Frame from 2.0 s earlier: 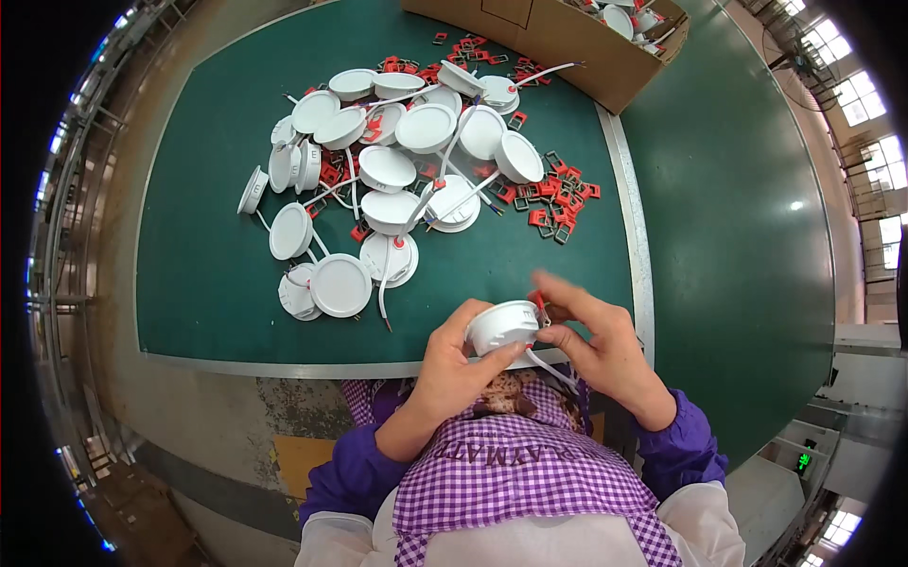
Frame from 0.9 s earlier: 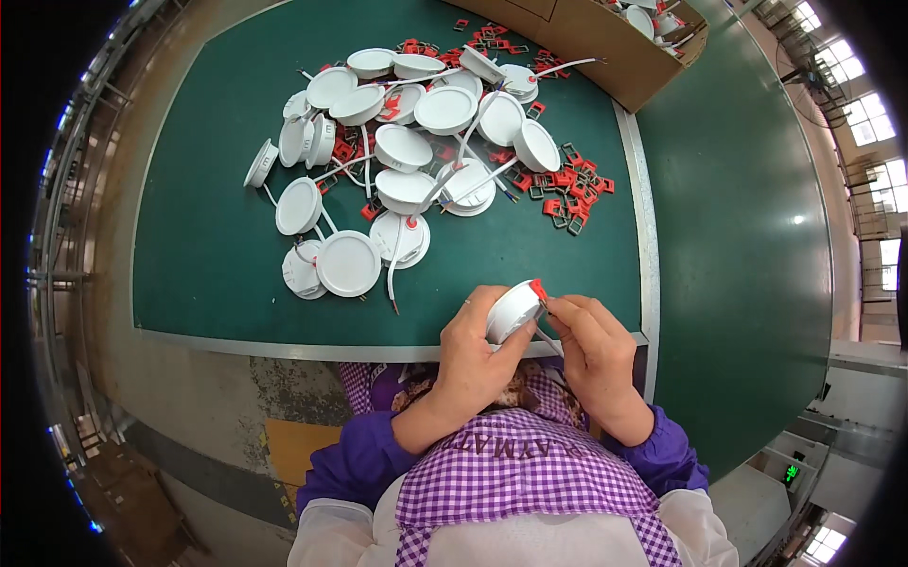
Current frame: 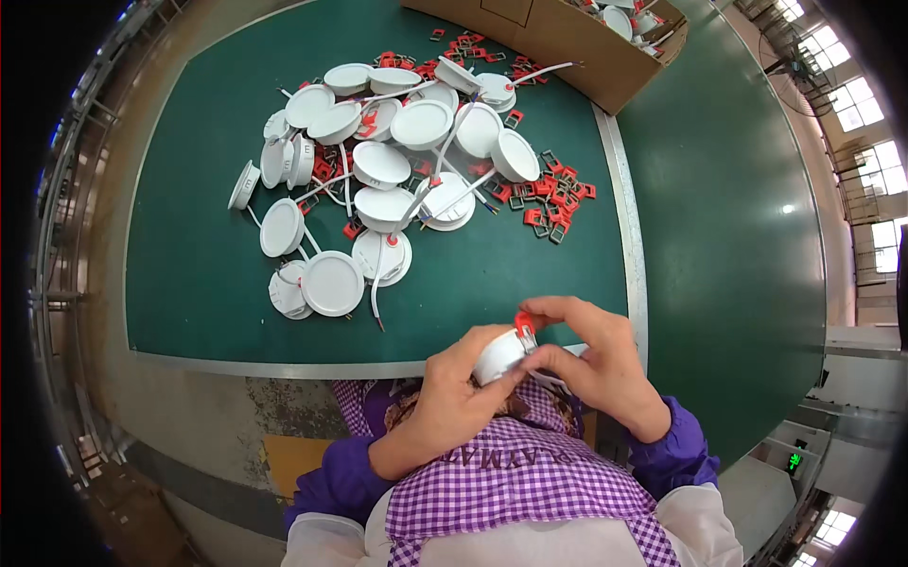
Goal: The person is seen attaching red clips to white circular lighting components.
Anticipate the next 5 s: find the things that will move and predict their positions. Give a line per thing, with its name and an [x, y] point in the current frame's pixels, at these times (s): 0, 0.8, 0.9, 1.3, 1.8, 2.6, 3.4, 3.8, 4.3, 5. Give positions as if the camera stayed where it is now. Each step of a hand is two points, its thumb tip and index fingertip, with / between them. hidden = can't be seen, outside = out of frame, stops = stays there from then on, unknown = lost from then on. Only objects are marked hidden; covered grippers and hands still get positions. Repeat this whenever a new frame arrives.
white round downlight with cable: [499, 356] [461, 310] [460, 304] [479, 309] [493, 309] [479, 292] [485, 320] [498, 335] [611, 60] hidden
white round downlight with cable: [515, 156] [515, 156] [515, 156] [515, 156] [515, 156] [515, 156] [515, 156] [515, 156] [515, 156] [562, 154]
red spring clip: [525, 327] [425, 292] [418, 296] [440, 304] [442, 309] [445, 317] [447, 338] [460, 354] hidden hidden
red spring clip: hidden [540, 226] [537, 224] [516, 286] [539, 273] [520, 279] [524, 305] [533, 305] hidden hidden
left hand: [520, 372]/[518, 331] [450, 311]/[449, 287] [456, 310]/[447, 284] [486, 312]/[460, 284] [499, 321]/[485, 302] [493, 307]/[473, 282] [496, 337]/[483, 309] [511, 357]/[508, 311] [490, 259]/[490, 208] [540, 184]/[545, 147]
right hand: [524, 360]/[527, 302] [543, 228]/[552, 217] [543, 232]/[554, 224] [517, 296]/[522, 294] [545, 282]/[550, 274] [529, 298]/[528, 281] [523, 322]/[529, 289] [526, 342]/[527, 301] [649, 135]/[642, 109] [563, 252]/[565, 246]

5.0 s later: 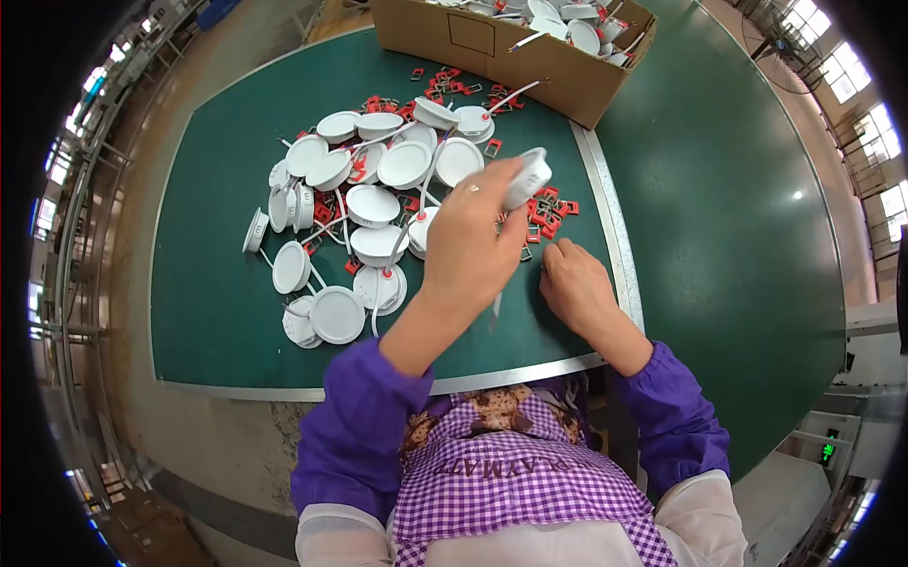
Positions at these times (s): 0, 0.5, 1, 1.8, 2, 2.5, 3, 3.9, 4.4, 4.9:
white round downlight with cable: [526, 177] [474, 298] [459, 301] [469, 311] [465, 319] [466, 316] [473, 329] [464, 319] [472, 320] [478, 324]
red spring clip: hidden [530, 271] [500, 297] [505, 302] [502, 311] [500, 306] hidden hidden hidden hidden
red spring clip: hidden [518, 247] [518, 247] [518, 247] [518, 247] [518, 247] [534, 250] [475, 293] [480, 299] [494, 305]
left hand: [511, 209]/[512, 173] [476, 310]/[476, 284] [471, 311]/[458, 290] [482, 325]/[464, 299] [479, 330]/[467, 300] [474, 322]/[465, 298] [471, 332]/[472, 317] [476, 327]/[460, 300] [483, 329]/[466, 304] [493, 335]/[483, 304]
right hand: [552, 270]/[552, 264] [544, 282]/[546, 271] [510, 316]/[506, 306] [503, 320]/[513, 283] [497, 331]/[504, 287] [490, 327]/[490, 298] [540, 275]/[540, 264] [504, 304]/[501, 288] [513, 317]/[499, 303] [517, 326]/[506, 314]

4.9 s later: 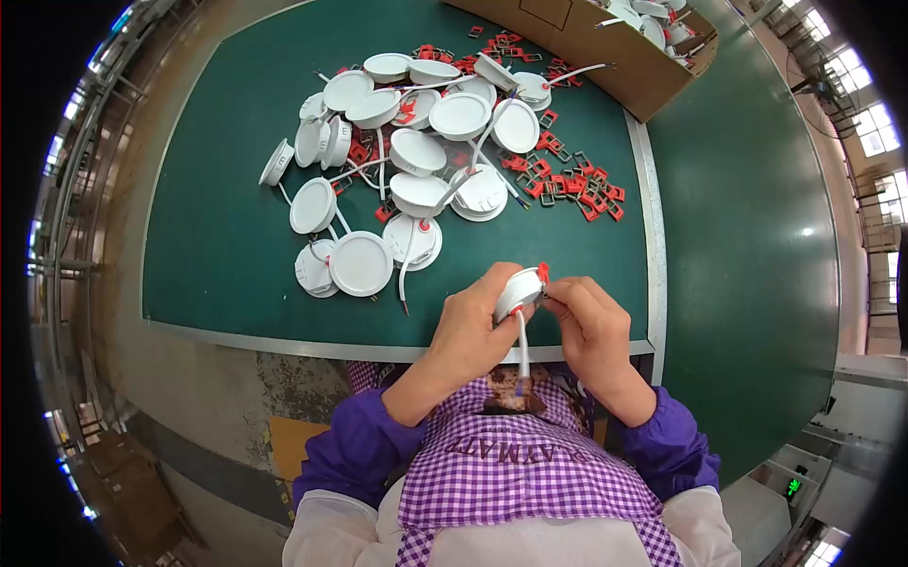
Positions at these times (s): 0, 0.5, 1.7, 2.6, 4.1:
white round downlight with cable: [518, 293] [535, 315] hidden hidden hidden
white round downlight with cable: [478, 193] [478, 193] [508, 215] [520, 273] [510, 325]
red spring clip: [543, 275] [567, 294] hidden hidden hidden
red spring clip: hidden hidden hidden [558, 259] [547, 309]
left hand: [532, 307]/[526, 273] [537, 331]/[541, 297] [500, 189]/[490, 178] [526, 270]/[509, 250] [524, 344]/[519, 313]
right hand: [557, 302]/[551, 287] [556, 328]/[557, 277] [590, 214]/[588, 188] [566, 270]/[572, 260] [535, 338]/[542, 303]

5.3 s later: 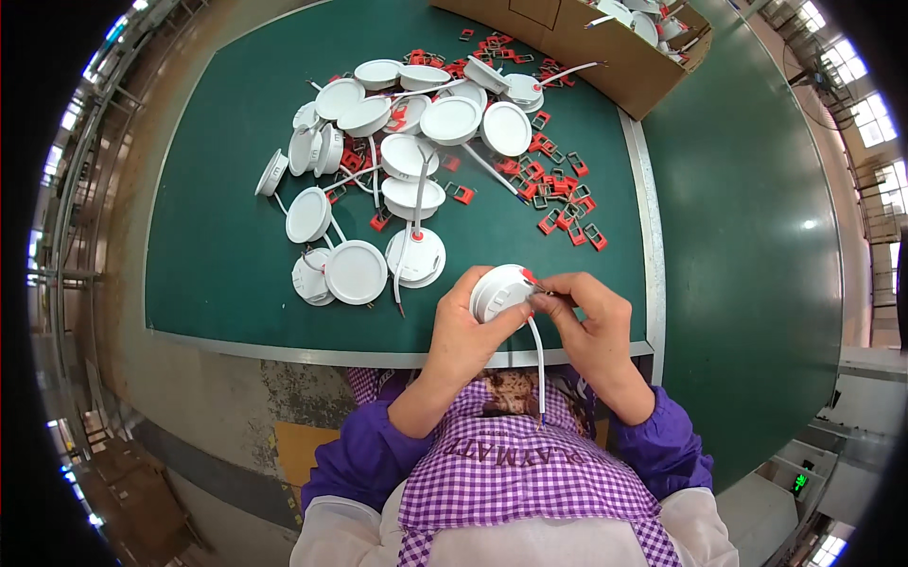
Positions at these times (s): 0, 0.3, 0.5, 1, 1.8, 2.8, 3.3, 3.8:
white round downlight with cable: [501, 293] [505, 295] [508, 296] [530, 315] hidden hidden hidden hidden
white round downlight with cable: [416, 257] [416, 257] [416, 257] [416, 257] [421, 260] [492, 307] [513, 281] [510, 280]
white round downlight with cable: [413, 197] [413, 197] [413, 197] [413, 197] [413, 197] [414, 222] [428, 220] [428, 220]
red spring clip: [532, 279] [532, 278] [535, 278] [562, 294] hidden hidden hidden hidden
red spring clip: [596, 237] [596, 237] [596, 237] [596, 237] [596, 237] [595, 268] [560, 272] [544, 264]
left hand: [528, 306]/[514, 280] [529, 309]/[515, 280] [529, 310]/[517, 281] [548, 332]/[541, 305] [416, 230]/[399, 206] [507, 337]/[492, 279] [507, 287]/[496, 254] [519, 296]/[499, 273]
right hand: [544, 296]/[549, 283] [549, 305]/[545, 291] [549, 305]/[545, 291] [549, 327]/[556, 276] [674, 112]/[667, 95] [600, 262]/[600, 255] [567, 275]/[570, 267] [552, 288]/[553, 274]

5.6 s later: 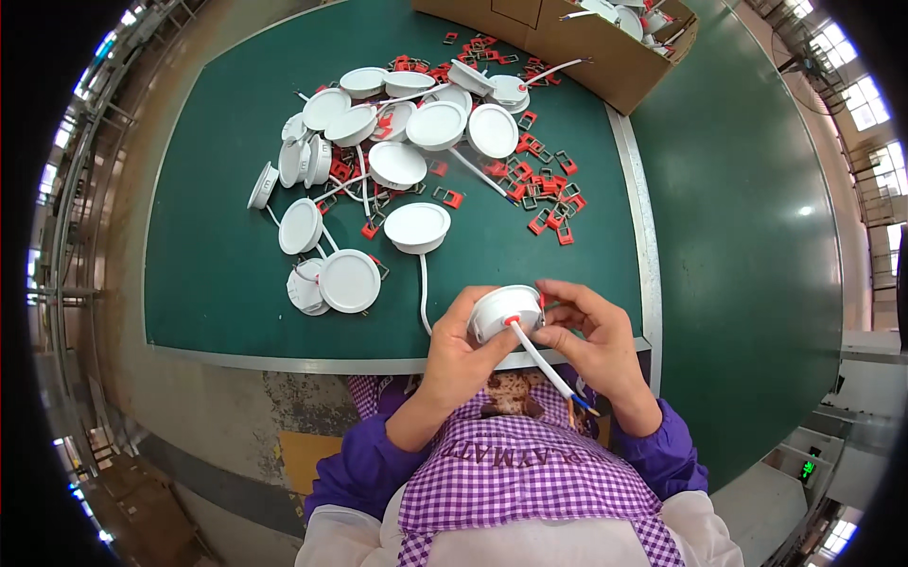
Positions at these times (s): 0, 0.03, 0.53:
right hand: [537, 330]/[543, 280] [537, 332]/[542, 283] [547, 298]/[550, 260]

